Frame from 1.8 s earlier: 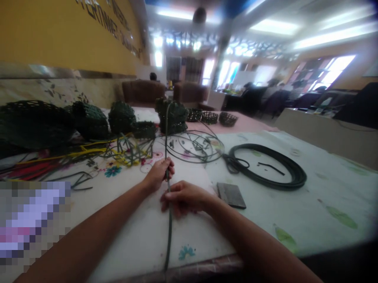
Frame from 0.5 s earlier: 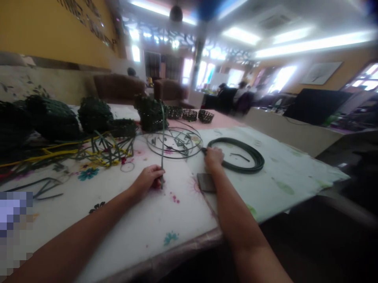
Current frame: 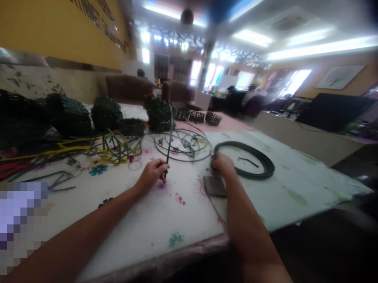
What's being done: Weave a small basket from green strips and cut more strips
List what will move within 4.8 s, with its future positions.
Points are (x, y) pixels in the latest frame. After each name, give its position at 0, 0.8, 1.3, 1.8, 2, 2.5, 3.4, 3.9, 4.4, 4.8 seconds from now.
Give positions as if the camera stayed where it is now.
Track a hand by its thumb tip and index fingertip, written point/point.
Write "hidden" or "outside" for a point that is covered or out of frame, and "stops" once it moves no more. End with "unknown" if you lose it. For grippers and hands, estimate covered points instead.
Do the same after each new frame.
long thin green strip: (171, 135) (151, 125) (133, 116) (130, 111) (131, 110) (131, 115) (131, 116) stops
black-handled scissors: (213, 160) (200, 141) (157, 170) (152, 175) (152, 177) (153, 180) (153, 179) (157, 175) stops
left hand: (170, 166)/(168, 169) (158, 155)/(156, 158) (131, 141)/(127, 144) (131, 140)/(125, 143) (131, 139)/(125, 144) (132, 141)/(126, 144) stops
right hand: (213, 160)/(216, 159) (199, 148)/(197, 147) (169, 170)/(159, 175) (149, 190)/(153, 184) (149, 191)/(152, 182) (148, 194)/(151, 184) (149, 194)/(151, 185) (152, 189)/(154, 182) stops

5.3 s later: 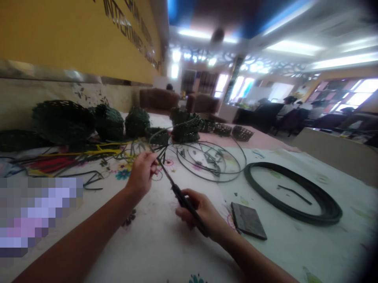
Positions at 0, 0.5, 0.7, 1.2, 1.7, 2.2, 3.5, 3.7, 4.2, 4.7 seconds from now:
right hand: (174, 211)/(175, 202) (175, 211)/(175, 201) (174, 212)/(175, 201) (174, 211)/(175, 204) (175, 212)/(177, 208) (174, 212)/(176, 200) (172, 213)/(176, 203) (172, 213)/(176, 205) (173, 211)/(177, 210) (173, 209)/(177, 202)

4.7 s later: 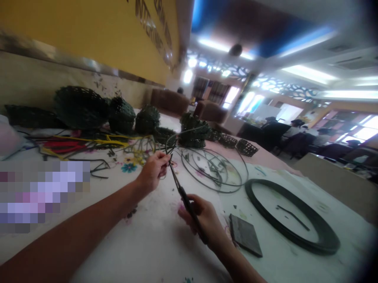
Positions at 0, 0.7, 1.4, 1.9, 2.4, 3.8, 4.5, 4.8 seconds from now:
long thin green strip: (176, 135) (175, 135) (207, 180) (206, 188) (207, 187) (200, 175) (200, 177) (202, 178)
black-handled scissors: (185, 200) (186, 202) outside outside outside outside outside outside
left hand: (172, 156)/(165, 160) (165, 148)/(164, 150) (212, 221)/(204, 220) (212, 230)/(204, 228) (212, 230)/(204, 228) (211, 215)/(204, 218) (208, 214)/(201, 217) (209, 214)/(201, 218)
right hand: (177, 209)/(180, 202) (180, 218)/(181, 211) outside outside outside outside outside outside

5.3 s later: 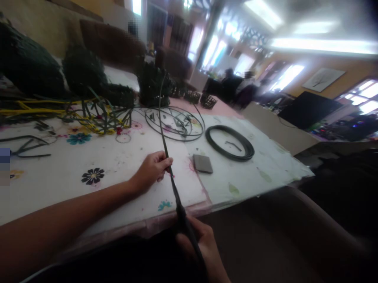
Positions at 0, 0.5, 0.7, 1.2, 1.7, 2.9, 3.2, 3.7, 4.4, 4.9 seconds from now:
right hand: (176, 236)/(173, 227) (176, 239)/(173, 227) (177, 237)/(173, 225) (176, 239)/(175, 236) (177, 239)/(172, 227) (177, 236)/(174, 230) (176, 240)/(174, 232) (177, 238)/(173, 225) (176, 241)/(173, 227) (177, 240)/(175, 234)

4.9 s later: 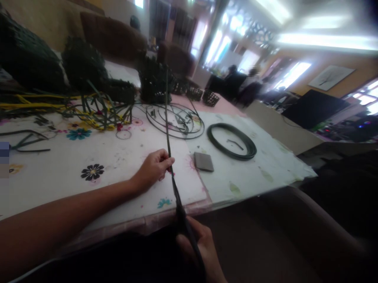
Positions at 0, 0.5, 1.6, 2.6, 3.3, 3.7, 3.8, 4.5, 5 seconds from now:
right hand: (176, 238)/(174, 232) (175, 237)/(171, 223) (175, 239)/(171, 225) (175, 237)/(172, 222) (174, 240)/(172, 226) (176, 236)/(174, 226) (177, 235)/(174, 228) (177, 236)/(173, 223) (177, 235)/(174, 227)

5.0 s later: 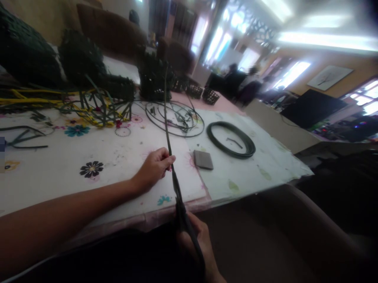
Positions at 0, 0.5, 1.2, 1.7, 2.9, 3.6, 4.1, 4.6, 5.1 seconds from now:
right hand: (177, 231)/(174, 224) (176, 234)/(173, 220) (175, 237)/(173, 222) (174, 234)/(172, 222) (176, 240)/(173, 230) (176, 237)/(173, 226) (173, 232)/(173, 220) (174, 239)/(172, 223) (177, 240)/(174, 226)

